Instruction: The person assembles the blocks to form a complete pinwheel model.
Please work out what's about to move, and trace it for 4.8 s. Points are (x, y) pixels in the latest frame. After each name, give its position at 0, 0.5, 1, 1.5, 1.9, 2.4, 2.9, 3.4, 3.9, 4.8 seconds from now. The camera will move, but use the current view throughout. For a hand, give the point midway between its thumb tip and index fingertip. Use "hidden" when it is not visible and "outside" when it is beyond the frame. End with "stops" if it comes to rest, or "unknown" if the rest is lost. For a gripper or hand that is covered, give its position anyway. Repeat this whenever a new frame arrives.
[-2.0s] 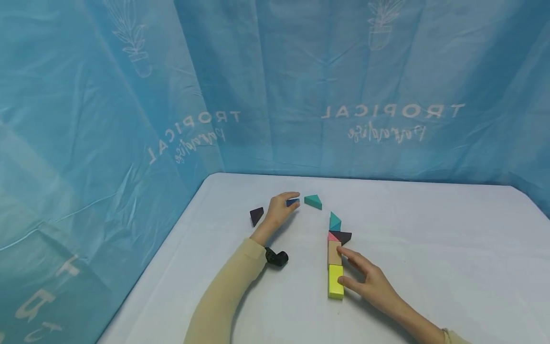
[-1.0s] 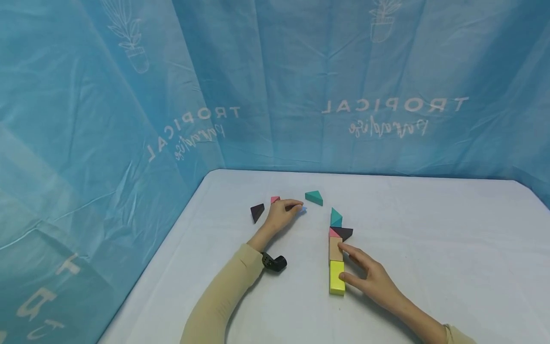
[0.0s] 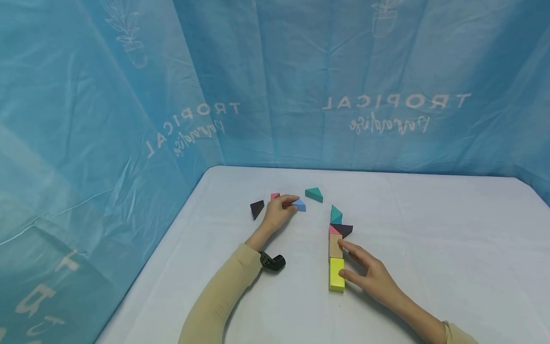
light blue triangular block: (299, 204) (322, 209) (327, 215) stops
teal triangular block: (315, 194) (315, 194) (315, 194) (315, 194) (315, 194) (315, 194) (316, 195) (310, 186) (313, 207) (321, 217)
left hand: (292, 202) (315, 206) (320, 211) (319, 210) (317, 200) (309, 187) (310, 190) (305, 182) (308, 204) (315, 214)

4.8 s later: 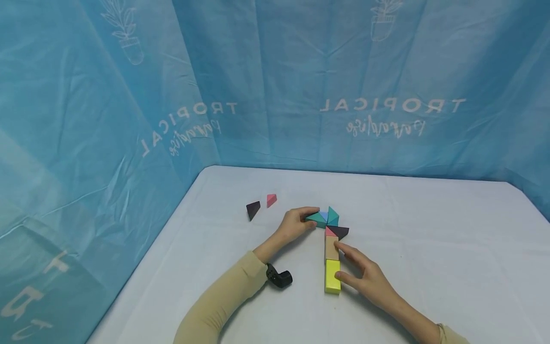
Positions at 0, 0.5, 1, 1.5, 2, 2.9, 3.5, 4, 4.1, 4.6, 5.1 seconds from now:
pink triangular block: (272, 200) (272, 200) (272, 200) (270, 199) (271, 199) (294, 201) (317, 230) (314, 233) (314, 233) (318, 229) (319, 228)
left hand: (311, 215) (308, 210) (260, 181) (260, 194) (263, 197) (285, 198) (309, 228) (307, 229) (306, 229) (310, 227) (312, 225)

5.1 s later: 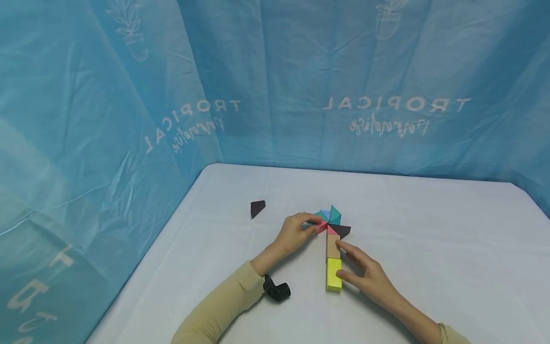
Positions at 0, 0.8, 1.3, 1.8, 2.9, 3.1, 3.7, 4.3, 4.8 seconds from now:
dark brown triangular block: (257, 208) (257, 208) (257, 209) (258, 208) (315, 220) (319, 227) (316, 236) (317, 242) (319, 238)
left hand: (314, 223) (252, 192) (249, 208) (250, 208) (305, 219) (310, 226) (310, 237) (306, 239) (308, 233)

